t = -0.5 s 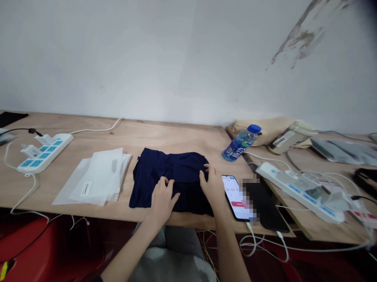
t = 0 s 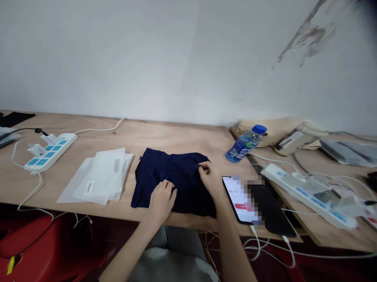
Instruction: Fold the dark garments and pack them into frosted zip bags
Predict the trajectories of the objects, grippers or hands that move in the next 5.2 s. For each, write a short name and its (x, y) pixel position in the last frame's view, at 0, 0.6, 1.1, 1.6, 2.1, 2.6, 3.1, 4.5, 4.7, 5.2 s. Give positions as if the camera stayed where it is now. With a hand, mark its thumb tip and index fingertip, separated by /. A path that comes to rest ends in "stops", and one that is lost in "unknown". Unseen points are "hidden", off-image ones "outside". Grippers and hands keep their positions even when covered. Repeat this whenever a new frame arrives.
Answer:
navy garment: (178, 182) (175, 183) (178, 185) (194, 200) (174, 179) (175, 180) (176, 178) (175, 181) (176, 182) (173, 191)
left hand: (174, 188)/(175, 187) (143, 177)/(137, 166) (146, 166)/(148, 164) (142, 142)/(141, 140) (161, 175)/(160, 162) (163, 198)/(165, 186) (158, 199)/(162, 199) (146, 148)/(146, 149) (144, 151)/(143, 152) (128, 193)/(127, 194)
right hand: (201, 167)/(198, 167) (208, 170)/(201, 164) (217, 172)/(208, 169) (231, 155)/(226, 158) (193, 170)/(190, 163) (207, 189)/(200, 179) (207, 203)/(203, 201) (207, 154)/(204, 156) (210, 158)/(210, 159) (217, 215)/(215, 213)

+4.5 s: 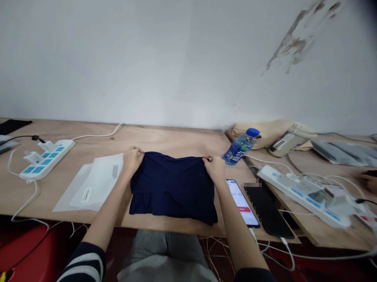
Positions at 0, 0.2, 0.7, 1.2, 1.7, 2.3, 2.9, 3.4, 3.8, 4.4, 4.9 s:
navy garment: (173, 185) (174, 186) (171, 195) (171, 198) (172, 197) (168, 198) (169, 200) (167, 198) (173, 199) stops
left hand: (143, 153)/(144, 154) (142, 157)/(140, 157) (126, 199)/(125, 200) (165, 199)/(171, 185) (163, 205)/(160, 181) (162, 194)/(154, 183) (153, 199)/(157, 196) (151, 200)/(157, 194) (167, 194)/(172, 189) (120, 182)/(113, 179) (114, 183)/(114, 183)
right hand: (203, 158)/(201, 159) (206, 162)/(206, 162) (215, 218)/(213, 216) (188, 195)/(180, 185) (208, 194)/(201, 187) (177, 182)/(176, 181) (185, 189)/(188, 192) (165, 197)/(161, 190) (177, 207)/(171, 200) (178, 193)/(185, 191) (179, 191)/(184, 198)

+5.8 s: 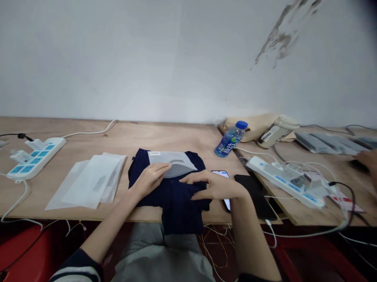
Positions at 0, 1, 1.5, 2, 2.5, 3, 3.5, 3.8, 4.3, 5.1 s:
navy garment: (181, 204) (172, 191) (175, 191) (175, 187) (175, 186) (172, 185) (173, 183) (171, 182) (167, 178) (166, 177)
frosted zip bag with label: (173, 163) (167, 168) (171, 169) (169, 166) (168, 166) (167, 165) (165, 166) (164, 166) (166, 169) (166, 174)
left hand: (162, 173)/(173, 167) (158, 181)/(165, 175) (163, 180)/(168, 171) (169, 182)/(176, 170) (170, 180)/(175, 168) (169, 181)/(176, 169) (172, 195)/(171, 176) (167, 191)/(168, 177) (158, 185)/(163, 175) (156, 189)/(155, 183)
right hand: (190, 195)/(182, 188) (172, 182)/(168, 178) (188, 190)/(190, 182) (185, 179)/(188, 181) (187, 188)/(185, 183) (181, 183)/(177, 171) (191, 188)/(178, 171) (182, 181)/(174, 173) (178, 178)/(175, 176) (179, 187)/(181, 185)

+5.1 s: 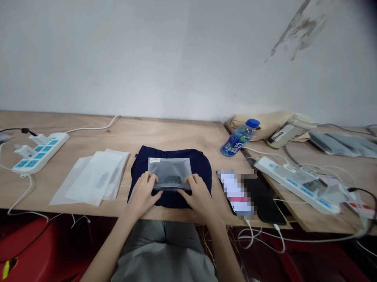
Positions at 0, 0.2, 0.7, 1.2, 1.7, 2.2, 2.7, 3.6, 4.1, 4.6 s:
navy garment: (170, 176) (170, 175) (169, 173) (170, 173) (170, 173) (171, 172) (167, 175) (162, 130) stops
navy garment: (141, 167) (141, 167) (141, 167) (141, 167) (141, 167) (141, 167) (141, 167) (141, 167) (168, 179) (169, 183)
frosted zip bag with label: (170, 173) (170, 173) (169, 171) (170, 172) (170, 172) (171, 170) (167, 173) (163, 130) stops
left hand: (159, 187)/(158, 182) (154, 186)/(154, 182) (150, 187)/(146, 179) (148, 180)/(147, 188) (149, 179)/(149, 186) (146, 179)/(145, 187) (144, 182)/(142, 190) (143, 184)/(146, 189) (145, 148)/(150, 146) (127, 168)/(129, 166)
right hand: (183, 187)/(185, 185) (182, 185)/(186, 184) (180, 185)/(181, 179) (151, 187)/(149, 188) (152, 185)/(149, 182) (179, 183)/(177, 178) (188, 186)/(185, 174) (170, 151)/(167, 152) (195, 151)/(192, 151) (208, 177)/(207, 174)

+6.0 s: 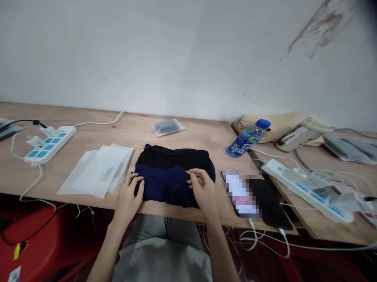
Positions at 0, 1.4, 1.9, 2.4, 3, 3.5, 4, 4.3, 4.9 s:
navy garment: (167, 185) (173, 185) (171, 185) (169, 185) (177, 193) (181, 194) (177, 193) (176, 192) (175, 189)
frosted zip bag: (101, 170) (101, 170) (103, 167) (101, 167) (164, 149) (184, 164) (179, 165) (177, 166) (175, 167)
left hand: (142, 183)/(144, 178) (162, 189)/(170, 179) (111, 176)/(104, 172) (106, 179)/(106, 178) (154, 157)/(160, 154) (164, 174)/(183, 169) (170, 179)/(178, 173) (166, 178)/(169, 181) (167, 182)/(171, 180)
right hand: (190, 172)/(189, 173) (187, 184)/(185, 183) (176, 180)/(186, 188) (174, 184)/(176, 179) (184, 187)/(185, 182) (187, 185)/(176, 178) (180, 178)/(178, 177) (180, 178)/(179, 179) (186, 174)/(183, 176)

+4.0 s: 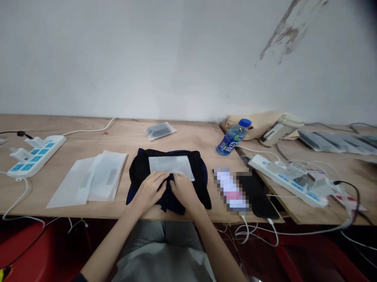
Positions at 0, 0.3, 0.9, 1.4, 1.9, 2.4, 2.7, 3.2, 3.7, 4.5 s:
navy garment: (170, 193) (170, 193) (169, 190) (168, 188) (166, 186) (165, 185) (165, 184) (166, 181) (170, 179) (172, 175)
left hand: (163, 181)/(172, 174) (160, 180)/(163, 183) (161, 184)/(165, 182) (160, 179)/(162, 179) (153, 184)/(161, 177) (154, 182)/(159, 178) (154, 182)/(160, 179) (156, 180)/(158, 179) (157, 182)/(160, 182) (163, 183)/(171, 169)
right hand: (174, 179)/(172, 179) (174, 179)/(173, 180) (180, 174)/(177, 177) (176, 184)/(170, 173) (172, 194)/(165, 185) (172, 186)/(168, 176) (164, 189)/(166, 179) (173, 181)/(170, 174) (163, 190)/(159, 179) (183, 198)/(174, 187)

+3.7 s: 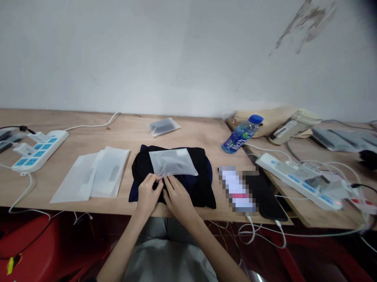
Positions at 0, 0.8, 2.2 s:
navy garment: (174, 177) (175, 173) (172, 168)
left hand: (161, 180)/(163, 180) (167, 181)/(175, 167) (161, 172)/(167, 171)
right hand: (167, 188)/(162, 177) (187, 198)/(178, 186) (188, 172)/(185, 171)

